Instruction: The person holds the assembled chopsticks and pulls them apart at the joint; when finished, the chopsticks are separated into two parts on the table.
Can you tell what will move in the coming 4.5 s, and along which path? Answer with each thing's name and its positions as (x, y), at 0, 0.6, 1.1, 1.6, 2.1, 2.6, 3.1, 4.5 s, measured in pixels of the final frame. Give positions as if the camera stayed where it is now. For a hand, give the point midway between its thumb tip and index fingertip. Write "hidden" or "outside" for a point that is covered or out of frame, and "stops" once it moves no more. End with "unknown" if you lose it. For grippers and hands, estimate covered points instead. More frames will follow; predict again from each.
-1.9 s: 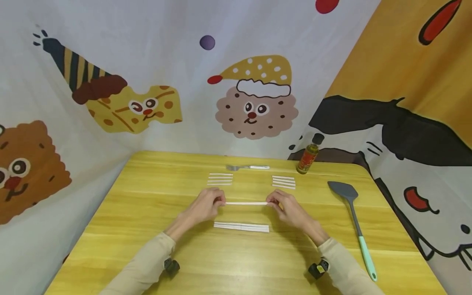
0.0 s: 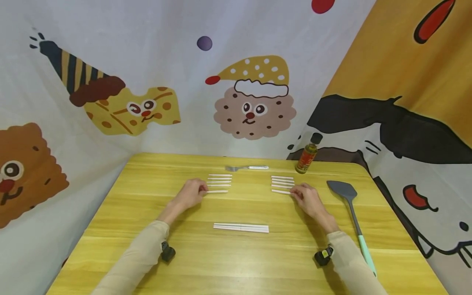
left hand: (207, 193) (210, 192) (211, 192) (210, 192) (209, 191) (208, 193) (214, 208) (223, 225)
right hand: (292, 194) (295, 194) (294, 193) (295, 192) (294, 192) (293, 192) (281, 200) (258, 225)

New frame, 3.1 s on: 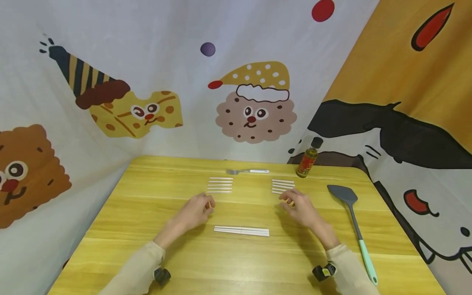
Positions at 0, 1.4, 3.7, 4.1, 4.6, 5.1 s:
white chopstick tip half: (229, 227) (229, 226) hidden (201, 195) (215, 197) (217, 197)
white chopstick handle half: (255, 229) (253, 228) hidden (298, 202) (288, 201) (286, 200)
left hand: (215, 211) (223, 228) unknown
right hand: (282, 203) (259, 228) unknown

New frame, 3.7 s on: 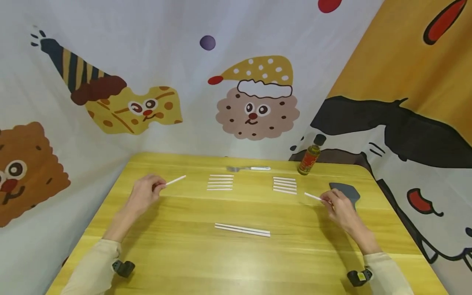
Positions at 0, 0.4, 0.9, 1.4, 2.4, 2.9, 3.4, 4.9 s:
white chopstick tip half: hidden (201, 193) (216, 195) (218, 195) stops
white chopstick handle half: hidden (300, 201) (289, 199) (287, 198) (285, 195) stops

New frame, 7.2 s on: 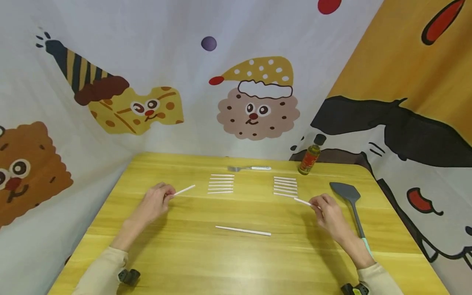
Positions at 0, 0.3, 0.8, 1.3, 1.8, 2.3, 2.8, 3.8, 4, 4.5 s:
white chopstick tip half: (184, 190) (199, 196) (213, 199) (220, 200) (220, 198) stops
white chopstick handle half: (305, 202) (298, 202) (292, 202) (286, 201) stops
left hand: (177, 198) (190, 202) (205, 205) (211, 204) (211, 201) (211, 199) (211, 198) (210, 198) (213, 201) (225, 219)
right hand: (311, 207) (306, 205) (299, 205) (293, 203) (293, 203) (294, 202) (294, 201) (288, 203) (280, 208) (260, 226)

